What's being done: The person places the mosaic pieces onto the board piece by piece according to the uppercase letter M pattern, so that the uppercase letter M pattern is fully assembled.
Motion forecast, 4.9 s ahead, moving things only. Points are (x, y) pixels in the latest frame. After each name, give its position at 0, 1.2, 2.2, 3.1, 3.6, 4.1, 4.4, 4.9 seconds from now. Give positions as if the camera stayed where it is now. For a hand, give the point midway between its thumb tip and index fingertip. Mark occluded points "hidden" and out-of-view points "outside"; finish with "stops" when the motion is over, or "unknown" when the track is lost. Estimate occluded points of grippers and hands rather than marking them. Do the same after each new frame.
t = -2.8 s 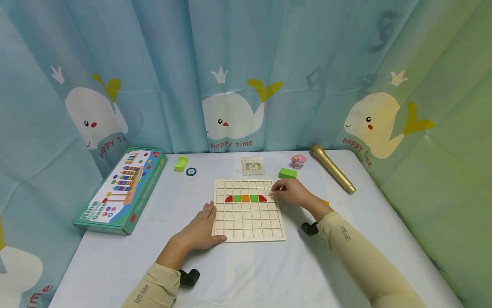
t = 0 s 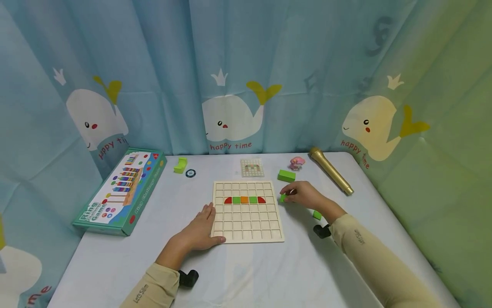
green square mosaic tile: (283, 198) (255, 200) (242, 202) (229, 206) stops
right hand: (293, 197) (265, 197) (251, 200) (239, 203) (237, 205) (239, 205) (247, 202) (269, 198)

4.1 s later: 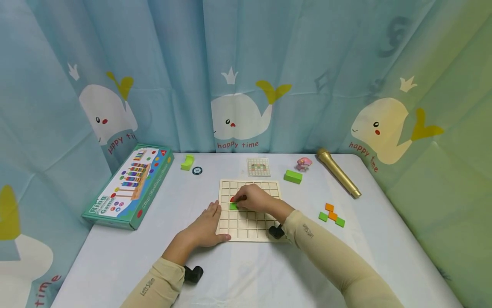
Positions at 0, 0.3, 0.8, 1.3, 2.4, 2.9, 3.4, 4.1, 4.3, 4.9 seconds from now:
orange square mosaic tile: (329, 207) (329, 207) (329, 207) hidden hidden (330, 207) (329, 206) (323, 204) (320, 203) (311, 201)
right hand: (244, 204) (253, 202) (275, 198) (295, 198) (335, 204) (338, 207) (337, 207) (333, 204) (330, 202) (322, 200)

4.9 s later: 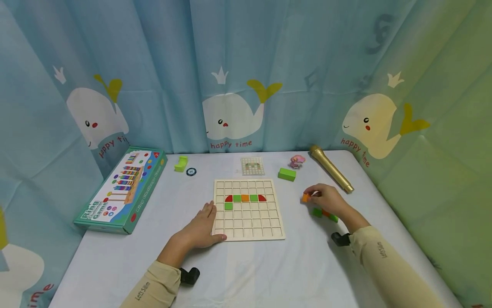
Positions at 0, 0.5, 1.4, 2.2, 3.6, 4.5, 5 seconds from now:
orange square mosaic tile: (305, 198) (298, 195) (283, 194) (272, 197) (254, 202) (239, 209) (234, 211)
right hand: (316, 196) (308, 194) (293, 193) (283, 195) (264, 199) (248, 206) (243, 208)

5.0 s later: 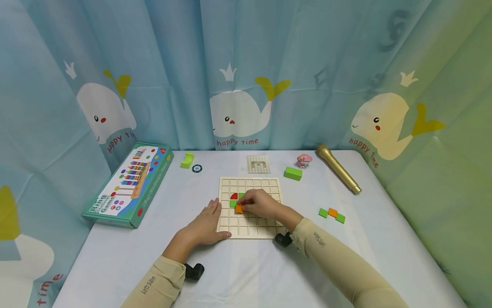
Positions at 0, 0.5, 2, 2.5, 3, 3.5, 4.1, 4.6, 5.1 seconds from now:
right hand: (248, 206) (243, 209) (255, 209) (274, 205) (290, 203) (305, 202) (321, 204) (328, 208) (329, 212)

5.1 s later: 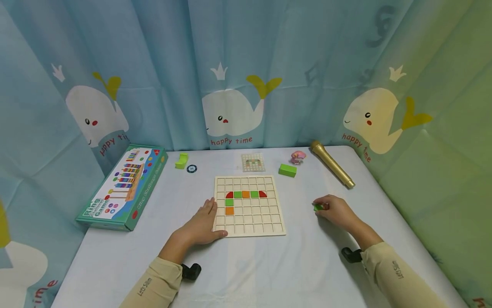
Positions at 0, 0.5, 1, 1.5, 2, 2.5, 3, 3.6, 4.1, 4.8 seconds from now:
green square mosaic tile: (317, 207) (317, 208) (316, 207) (313, 202) (307, 198) (299, 196) (292, 193) (285, 193) (279, 194) (271, 195)
right hand: (324, 208) (324, 209) (323, 206) (320, 201) (316, 197) (308, 196) (302, 194) (295, 194) (290, 194) (282, 194)

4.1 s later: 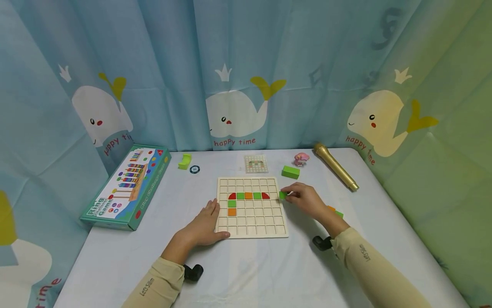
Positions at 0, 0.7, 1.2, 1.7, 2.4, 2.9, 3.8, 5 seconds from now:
green square mosaic tile: (282, 196) (274, 197) (267, 201) (260, 201) (250, 203) stops
right hand: (293, 196) (285, 196) (278, 198) (272, 199) (262, 200) (261, 202) (292, 200) (342, 210)

